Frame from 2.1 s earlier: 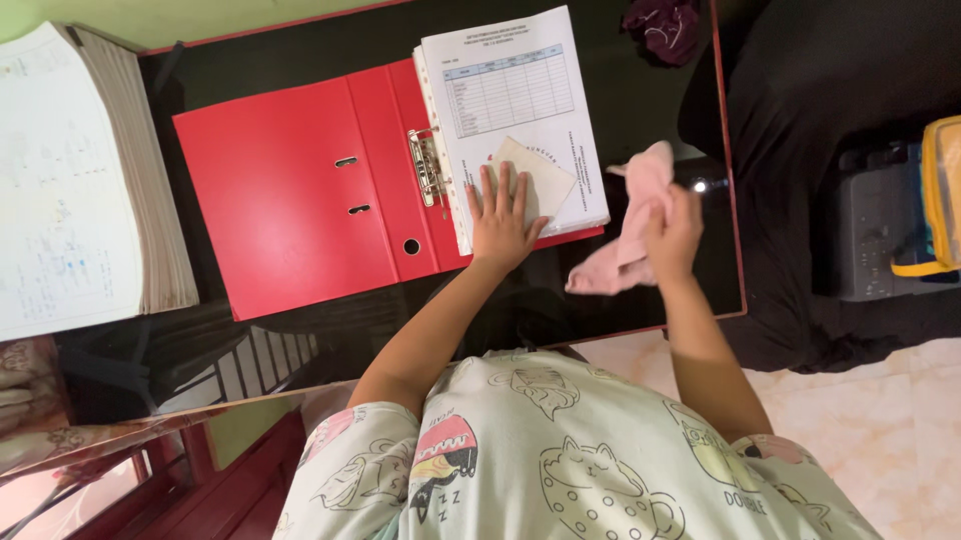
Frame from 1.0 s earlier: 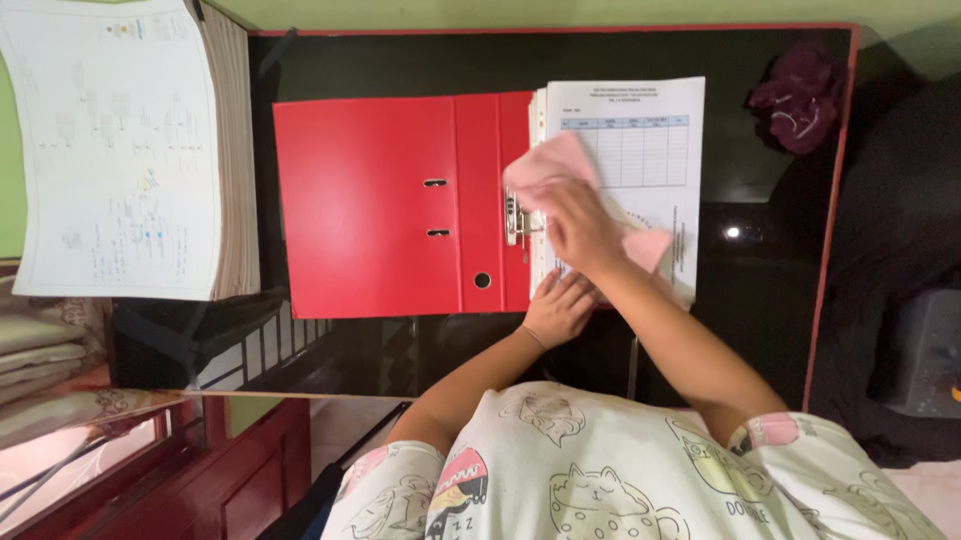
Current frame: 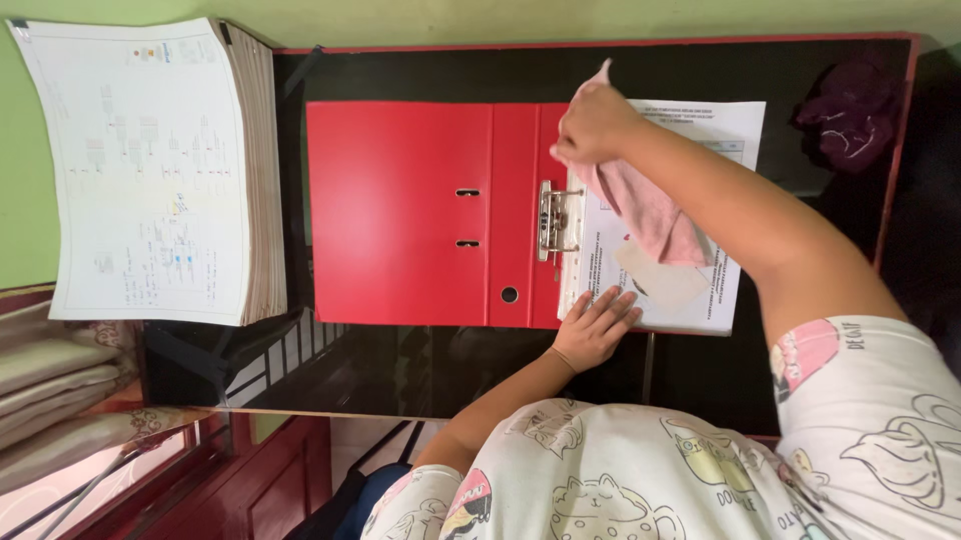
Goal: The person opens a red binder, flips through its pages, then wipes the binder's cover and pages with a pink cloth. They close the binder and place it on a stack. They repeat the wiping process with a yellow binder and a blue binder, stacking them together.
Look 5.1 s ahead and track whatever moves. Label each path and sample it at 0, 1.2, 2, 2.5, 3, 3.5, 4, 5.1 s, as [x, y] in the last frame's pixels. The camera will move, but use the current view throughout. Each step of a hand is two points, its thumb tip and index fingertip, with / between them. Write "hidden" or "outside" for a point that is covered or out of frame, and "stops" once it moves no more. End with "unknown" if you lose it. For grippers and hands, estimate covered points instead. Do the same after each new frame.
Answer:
red lever-arch binder: [526, 214] [526, 214] [526, 214] [526, 214] [505, 221] [513, 205] [513, 213] [512, 234]
pink cloth: [634, 187] [664, 173] [677, 229] [659, 271] [651, 310] [548, 255] [548, 294] [883, 378]
left hand: [618, 326]/[636, 307] [620, 329]/[637, 314] [619, 330]/[638, 315] [607, 308]/[611, 295] [492, 298]/[501, 292] [494, 311]/[493, 291] [498, 311]/[496, 291] [528, 330]/[519, 315]
right hand: [558, 148]/[578, 145] [688, 91]/[693, 108] [745, 223]/[728, 227] [713, 291]/[702, 291] [657, 325]/[663, 305] [545, 275]/[558, 241] [555, 331]/[551, 292] [866, 358]/[869, 341]

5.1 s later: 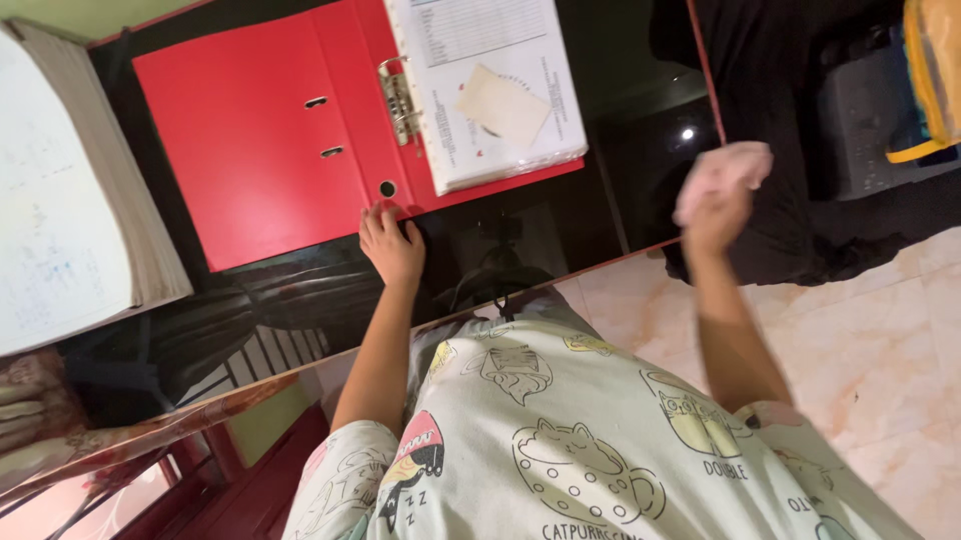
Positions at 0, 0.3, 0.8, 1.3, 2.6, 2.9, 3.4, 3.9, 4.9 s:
red lever-arch binder: [365, 117] [342, 129] [361, 128] [405, 116] [417, 112] [443, 116] [477, 140] [488, 136] [281, 220]
pink cloth: [721, 177] [567, 208] [738, 172] [666, 167] [668, 186] stops
left hand: [410, 222]/[397, 207] [429, 213]/[413, 205] [363, 237]/[360, 241] [322, 228]/[322, 222] [415, 203]/[398, 182] [380, 181]/[361, 176] [378, 179]/[401, 202] [446, 215]/[421, 212] [233, 360]/[210, 328]
right hand: [720, 175]/[722, 158] [550, 243]/[556, 208] [751, 178]/[758, 150] [584, 159]/[597, 120] [544, 170]/[555, 149] [546, 152]/[568, 136] [563, 126]/[567, 124] [581, 125]/[567, 135] [435, 169]/[418, 171]

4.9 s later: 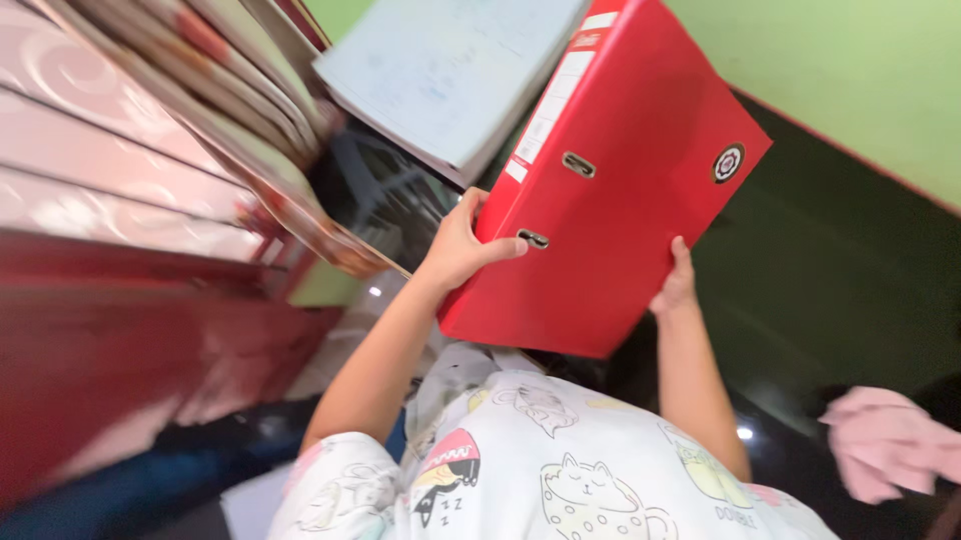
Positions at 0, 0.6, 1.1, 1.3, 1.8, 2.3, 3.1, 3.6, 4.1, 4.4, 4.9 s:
red lever-arch binder: [608, 187] outside outside outside outside outside outside outside outside outside hidden
left hand: [523, 245]/[503, 207] [379, 5]/[438, 10] [426, 11]/[441, 5] outside/[451, 5] [492, 21]/outside [490, 36]/outside [492, 68]/[472, 25] [520, 73]/[509, 27] [585, 153]/[607, 112] [643, 259]/[673, 219] [715, 362]/[736, 371]
right hand: [678, 241]/[649, 228] [635, 93]/[639, 86] [649, 33]/[659, 24] [648, 24]/[661, 16] [644, 37]/[683, 25] [635, 58]/[668, 36] [628, 76]/[646, 67] [628, 99]/[638, 96] [612, 139]/[626, 116] [660, 248]/[688, 222] [744, 415]/[751, 383]

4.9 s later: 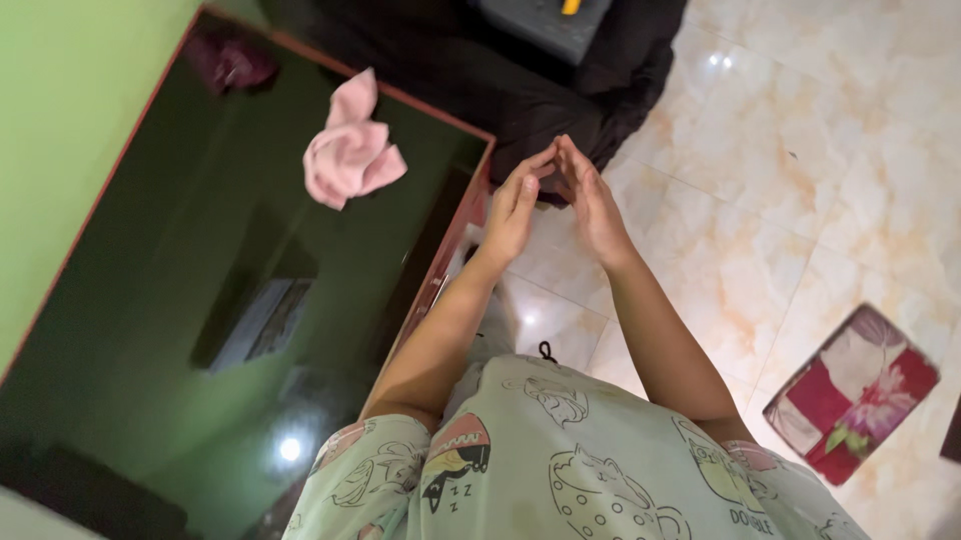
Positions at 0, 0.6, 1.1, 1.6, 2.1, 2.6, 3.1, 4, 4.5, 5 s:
yellow zip document folder: [572, 6] [572, 6] [572, 6] [572, 6] outside outside outside outside outside [435, 99]
left hand: [532, 175]/[550, 151] [534, 138]/[534, 126] [542, 70]/[533, 60] [580, 70]/[560, 45] [573, 76]/[535, 85] [578, 56]/[565, 74] [570, 57]/[567, 70] outside [452, 166]/[464, 150] [437, 278]/[457, 245]
right hand: [592, 167]/[567, 136] [670, 124]/[647, 111] [663, 19]/[647, 23] outside/[647, 9] outside/[646, 21] outside/[649, 25] outside outside [554, 28]/[523, 50] [498, 83]/[462, 105]

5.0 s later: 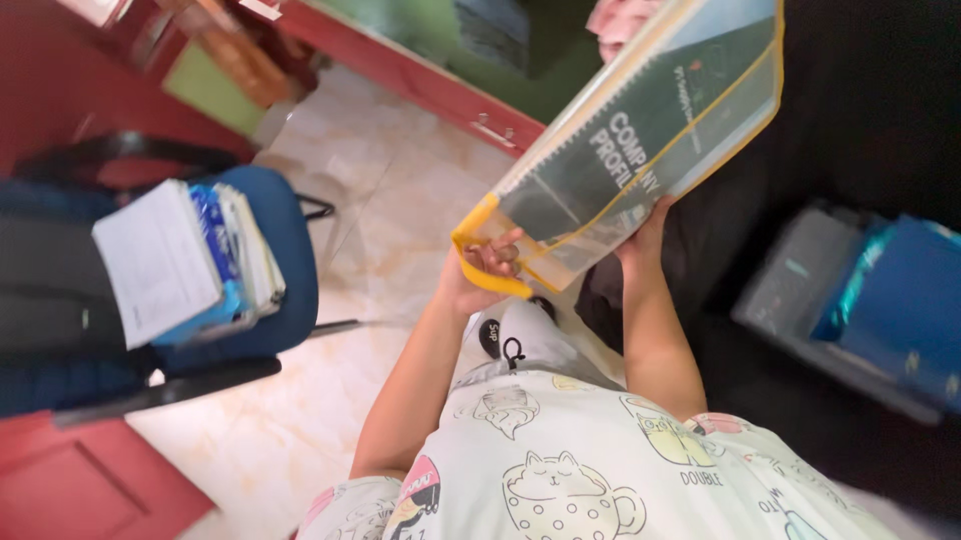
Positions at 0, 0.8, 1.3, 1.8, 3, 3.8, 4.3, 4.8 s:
pink cloth: [619, 21] [619, 21] [619, 21] [619, 21] [410, 19] outside outside outside
yellow zip document folder: [638, 143] [548, 123] [521, 108] [524, 52] [526, 38] [513, 35] [490, 9] outside
left hand: [478, 229]/[519, 232] [431, 205]/[428, 194] [405, 173]/[405, 168] [379, 96]/[392, 112] [367, 95]/[387, 102] [360, 115]/[383, 120] [348, 73]/[373, 103] [329, 51]/[364, 81]
right hand: [676, 192]/[638, 169] [611, 145]/[602, 142] [580, 121]/[582, 123] [554, 102]/[563, 110] [352, 102]/[341, 56] outside [518, 29]/outside [445, 79]/[436, 54]

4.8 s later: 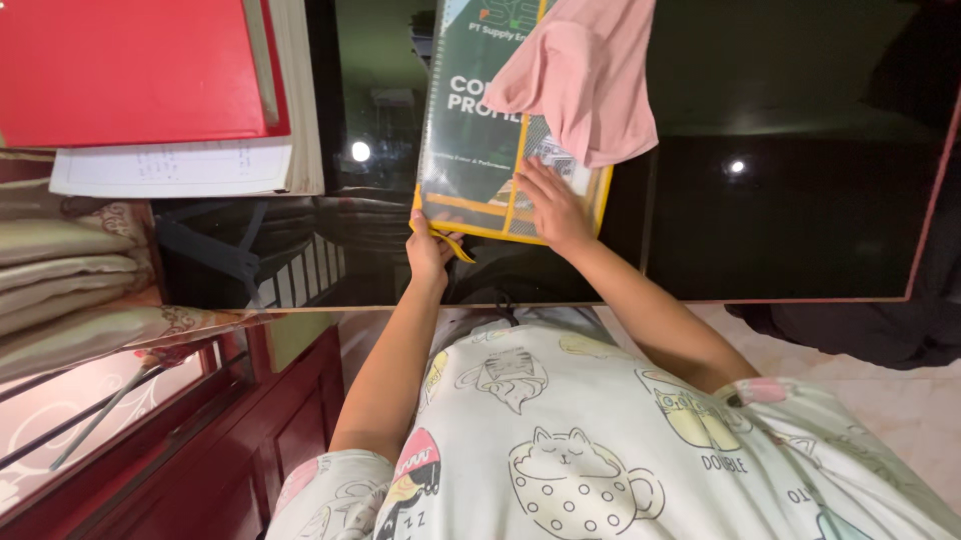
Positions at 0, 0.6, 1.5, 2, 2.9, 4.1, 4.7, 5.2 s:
pink cloth: [586, 78] [688, 45] [706, 132] [583, 216] [692, 20] [685, 37] [610, 147] [501, 254]
yellow zip document folder: [522, 105] [506, 104] [566, 159] [614, 167] stops
left hand: [415, 211]/[447, 216] [527, 215]/[548, 222] [467, 231]/[470, 232] [533, 237]/[523, 225] [605, 273]/[580, 231] [621, 270]/[593, 227] [605, 269]/[564, 252] [505, 297]/[462, 284]
right hand: [537, 188]/[519, 172] [702, 40]/[711, 1] [780, 107]/[743, 78] [567, 262]/[590, 260] [670, 35]/[685, 5] [623, 64]/[632, 15] [579, 174]/[568, 136] [501, 301]/[483, 276]

